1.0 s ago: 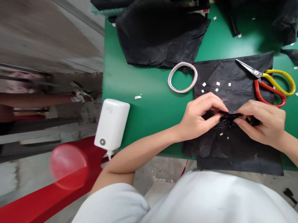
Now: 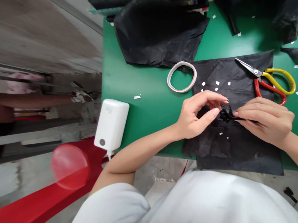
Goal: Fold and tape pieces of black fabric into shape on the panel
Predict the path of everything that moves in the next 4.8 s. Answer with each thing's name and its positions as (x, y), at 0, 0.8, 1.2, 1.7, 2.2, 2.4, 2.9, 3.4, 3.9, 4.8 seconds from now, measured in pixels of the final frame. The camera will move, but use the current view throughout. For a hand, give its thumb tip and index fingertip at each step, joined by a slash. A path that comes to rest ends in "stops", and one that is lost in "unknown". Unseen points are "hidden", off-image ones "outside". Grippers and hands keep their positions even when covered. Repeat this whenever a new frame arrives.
folded black fabric flower: (226, 114) (225, 115) (225, 115) (226, 113) (226, 110) (226, 107) (213, 86) (212, 87) stops
black fabric piece: (205, 143) (205, 143) (205, 143) (205, 143) (205, 143) (205, 143) (205, 143) (205, 143) (205, 143) (208, 136)
left hand: (219, 114)/(229, 103) (227, 115)/(225, 104) (227, 112)/(225, 105) (223, 107)/(227, 104) (224, 109)/(226, 103) (224, 108)/(224, 101) (208, 87)/(209, 84) (205, 83)/(208, 79) (203, 87)/(209, 85) (227, 125)/(218, 121)
right hand: (236, 118)/(234, 121) (233, 119)/(233, 122) (232, 119)/(231, 120) (234, 118)/(232, 120) (234, 117)/(232, 119) (233, 115)/(232, 116) (232, 115)/(232, 112) (232, 116)/(231, 115) (223, 133)/(226, 133) (227, 123)/(226, 124)

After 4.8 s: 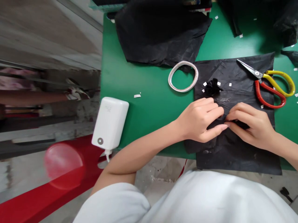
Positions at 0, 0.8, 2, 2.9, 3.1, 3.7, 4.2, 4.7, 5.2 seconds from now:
black fabric piece: (210, 136) (219, 123) (214, 107) (207, 96) (207, 96) (213, 100) (217, 105) stops
red and yellow scissors: (264, 78) (264, 78) (276, 78) (272, 91) (269, 97) (262, 100) (259, 105) (258, 107) (258, 108)
left hand: (228, 125)/(219, 121) (226, 113)/(218, 114) (215, 93)/(214, 94) (195, 83)/(198, 81) (196, 85)/(197, 77) (212, 91)/(208, 88) (217, 95)/(214, 93) (219, 95)/(215, 93) (217, 94)/(212, 90)
right hand: (228, 123)/(227, 124) (235, 115)/(235, 118) (268, 92)/(281, 77) (258, 100)/(276, 85) (248, 110)/(272, 91) (242, 127)/(261, 95) (242, 128)/(258, 101) (244, 118)/(260, 105) (246, 115)/(261, 108)

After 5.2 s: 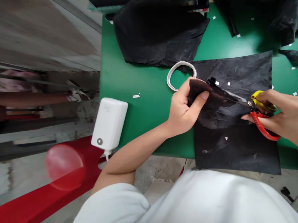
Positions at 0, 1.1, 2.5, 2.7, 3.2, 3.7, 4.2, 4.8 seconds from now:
black fabric piece: (213, 105) (211, 111) (213, 122) (213, 123) (213, 123) (213, 123) (212, 123) (214, 118)
red and yellow scissors: (255, 107) (252, 107) (247, 111) (247, 111) (248, 113) (247, 111) (248, 111) (251, 108)
left hand: (214, 94)/(209, 90) (219, 98)/(215, 97) (224, 109)/(225, 105) (223, 109)/(225, 106) (224, 109)/(224, 108) (225, 109)/(223, 107) (224, 109)/(221, 109) (222, 104)/(220, 104)
right hand: (243, 114)/(259, 107) (242, 118)/(262, 108) (237, 127)/(250, 109) (237, 127)/(249, 108) (240, 121)/(250, 113) (240, 121)/(251, 113) (245, 115)/(257, 113) (240, 119)/(260, 110)

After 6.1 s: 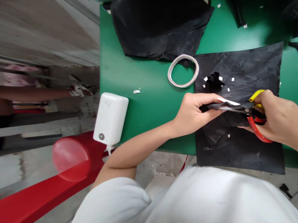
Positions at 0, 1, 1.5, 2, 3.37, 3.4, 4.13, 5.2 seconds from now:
black fabric piece: (218, 121) (220, 124) (220, 118) (221, 118) (221, 128) (221, 128) (219, 129) (218, 118)
red and yellow scissors: (251, 111) (252, 112) (256, 109) (254, 111) (251, 117) (251, 117) (266, 100) hidden
narrow black fabric strip: hidden hidden hidden hidden hidden hidden (260, 81) (263, 60)
left hand: (226, 109)/(231, 108) (233, 114)/(230, 113) (231, 103)/(227, 108) (229, 101)/(228, 107) (230, 114)/(235, 119) (230, 114)/(235, 119) (230, 108)/(228, 113) (218, 87)/(217, 97)
right hand: (245, 117)/(254, 110) (243, 119)/(260, 115) (254, 110)/(268, 112) (247, 118)/(261, 113) (245, 121)/(261, 120) (245, 122)/(261, 120) (247, 113)/(271, 101) unknown

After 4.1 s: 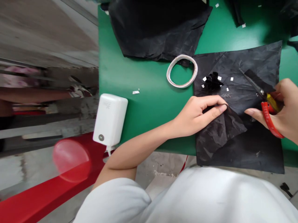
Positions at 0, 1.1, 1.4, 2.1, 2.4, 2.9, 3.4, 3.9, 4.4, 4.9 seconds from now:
black fabric piece: (218, 129) (216, 119) (217, 119) (218, 123) (220, 126) (228, 125) (220, 110) (217, 106) (217, 110) (217, 115)
red and yellow scissors: (265, 99) hidden hidden (284, 104) (272, 114) (283, 105) (274, 107) (269, 99) (261, 104) (257, 108)
narrow black fabric strip: (258, 81) (262, 59) stops
left hand: (229, 108)/(227, 113) (216, 87)/(216, 97) (219, 88)/(218, 99) (219, 90)/(220, 101) (225, 101)/(225, 109) (237, 123)/(238, 120) (226, 100)/(220, 98) (221, 91)/(218, 92) (227, 95)/(221, 96) (223, 99)/(224, 97)

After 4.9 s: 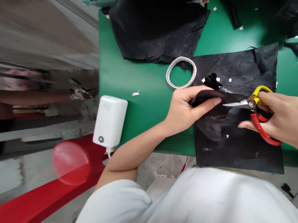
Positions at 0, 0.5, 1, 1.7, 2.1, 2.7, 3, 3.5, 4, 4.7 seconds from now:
black fabric piece: (216, 115) (215, 116) (215, 115) (215, 115) (214, 116) (214, 117) (214, 117) (215, 118) (216, 124) (216, 125)
red and yellow scissors: (256, 108) (254, 109) (255, 108) (254, 109) (255, 109) (256, 110) (256, 110) (256, 110) (250, 113) (250, 113)
left hand: (221, 99)/(222, 98) (220, 98)/(220, 98) (219, 98)/(223, 97) (218, 100)/(224, 99) (219, 101)/(226, 99) (218, 101)/(225, 100) (218, 102)/(225, 99) (219, 101)/(223, 99) (224, 108)/(228, 108) (224, 111)/(228, 110)
right hand: (239, 126)/(265, 114) (239, 126)/(272, 116) (241, 123)/(273, 116) (243, 116)/(269, 116) (243, 119)/(272, 118) (248, 117)/(276, 118) (250, 114)/(275, 118) (245, 119)/(272, 117) (240, 120)/(262, 117) (244, 117)/(261, 118)

